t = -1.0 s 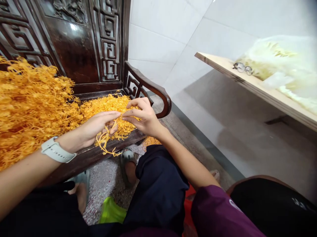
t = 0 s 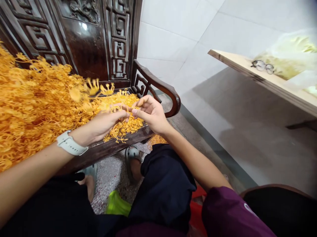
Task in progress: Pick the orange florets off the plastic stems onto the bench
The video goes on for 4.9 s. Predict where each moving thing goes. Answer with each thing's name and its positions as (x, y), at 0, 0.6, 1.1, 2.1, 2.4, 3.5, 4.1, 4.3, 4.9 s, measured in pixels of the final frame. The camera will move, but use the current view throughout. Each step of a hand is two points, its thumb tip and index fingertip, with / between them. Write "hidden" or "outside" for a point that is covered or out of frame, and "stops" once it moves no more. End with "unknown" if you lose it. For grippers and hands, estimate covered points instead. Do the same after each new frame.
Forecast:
orange plastic floret sprig: (106, 100) (121, 107) (115, 109) (120, 105) (122, 110) (120, 111) (118, 111) (105, 107) (104, 124)
left hand: (132, 114)/(129, 115) (137, 123)/(127, 126) (132, 122)/(121, 125) (126, 122)/(131, 110) (129, 125)/(133, 114) (131, 101)/(123, 103) (134, 106)/(128, 101) (126, 100)/(115, 93) (95, 88)/(104, 99)
right hand: (131, 112)/(139, 107) (138, 122)/(140, 114) (148, 121)/(146, 113) (130, 109)/(133, 105) (134, 104)/(138, 105) (126, 113)/(130, 109) (131, 106)/(130, 104) (151, 97)/(151, 95) (121, 115)/(117, 114)

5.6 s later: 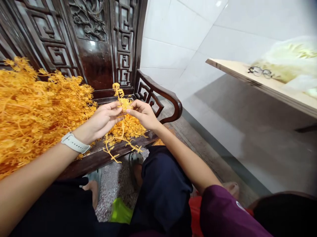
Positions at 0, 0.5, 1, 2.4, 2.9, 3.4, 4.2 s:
orange plastic floret sprig: (122, 122) (134, 106) (140, 102) (128, 108) (125, 108) (121, 137) (121, 141)
left hand: (125, 110)/(124, 105) (135, 111)/(128, 105) (143, 109)/(138, 102) (133, 107)/(126, 112) (130, 112)/(120, 118) (140, 115)/(136, 115) (137, 110)/(131, 110)
right hand: (126, 109)/(132, 112) (137, 109)/(141, 109) (133, 117)/(134, 114) (131, 106)/(136, 106) (129, 105)/(128, 105) unknown

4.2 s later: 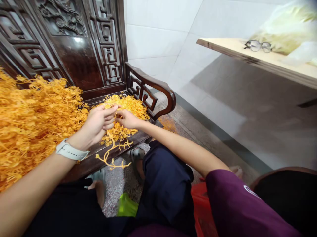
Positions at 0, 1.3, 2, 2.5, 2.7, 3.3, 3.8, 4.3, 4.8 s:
orange plastic floret sprig: (112, 142) (116, 125) (93, 138) (103, 128) (108, 137) (108, 139) (111, 141) (106, 142) (106, 139)
left hand: (122, 108)/(116, 109) (119, 105)/(112, 106) (107, 108)/(97, 114) (115, 115)/(110, 119) (117, 116)/(108, 123) (111, 112)/(100, 120) (123, 122)/(123, 126) (118, 130)/(110, 132) (115, 126)/(106, 128)
right hand: (115, 118)/(112, 119) (115, 111)/(119, 108) (119, 120)/(119, 116) (113, 111)/(118, 113) (117, 109)/(121, 113) (121, 105)/(127, 105) (117, 110)/(120, 114) (122, 123)/(118, 118) (112, 121)/(115, 118)

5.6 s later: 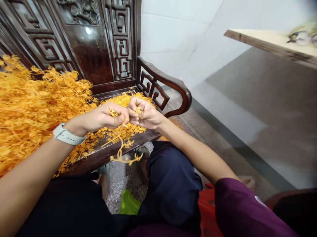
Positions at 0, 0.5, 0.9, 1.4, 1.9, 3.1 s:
orange plastic floret sprig: (123, 138) (119, 120) (126, 132) (124, 125) (124, 119) (92, 169)
left hand: (130, 120)/(119, 126) (129, 113)/(128, 101) (133, 120)/(130, 104) (133, 124)/(126, 102) (133, 118)/(125, 101) (92, 143)/(88, 145)
right hand: (138, 113)/(135, 109) (127, 112)/(127, 115) (128, 102)/(128, 106) (129, 99)/(130, 111) (130, 104)/(134, 103) (147, 94)/(149, 94)

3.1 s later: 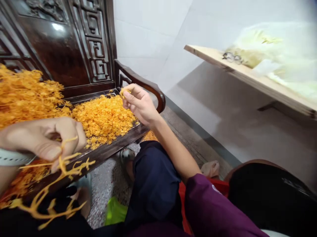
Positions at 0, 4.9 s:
left hand: (52, 154)/(51, 159) (85, 127)/(86, 130)
right hand: (119, 99)/(122, 99) (122, 160)/(128, 161)

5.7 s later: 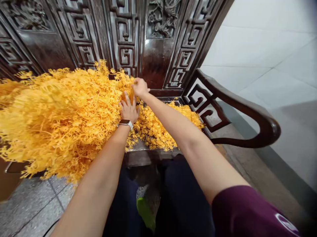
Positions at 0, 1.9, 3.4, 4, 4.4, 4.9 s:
bunch of orange plastic sprigs: (126, 89) (178, 96) (156, 81) (146, 94) hidden hidden
orange plastic floret sprig: hidden hidden (262, 117) (210, 128) (202, 135) (191, 126)
left hand: (139, 107)/(134, 95) (176, 80)/(175, 88) (150, 68)/(148, 84) (158, 81)/(155, 68) (201, 128)/(193, 121) (182, 124)/(179, 122)
right hand: (132, 85)/(134, 85) (202, 98)/(201, 97) (295, 105)/(273, 114) (211, 121)/(217, 124) (206, 118)/(211, 125) (206, 127)/(199, 127)

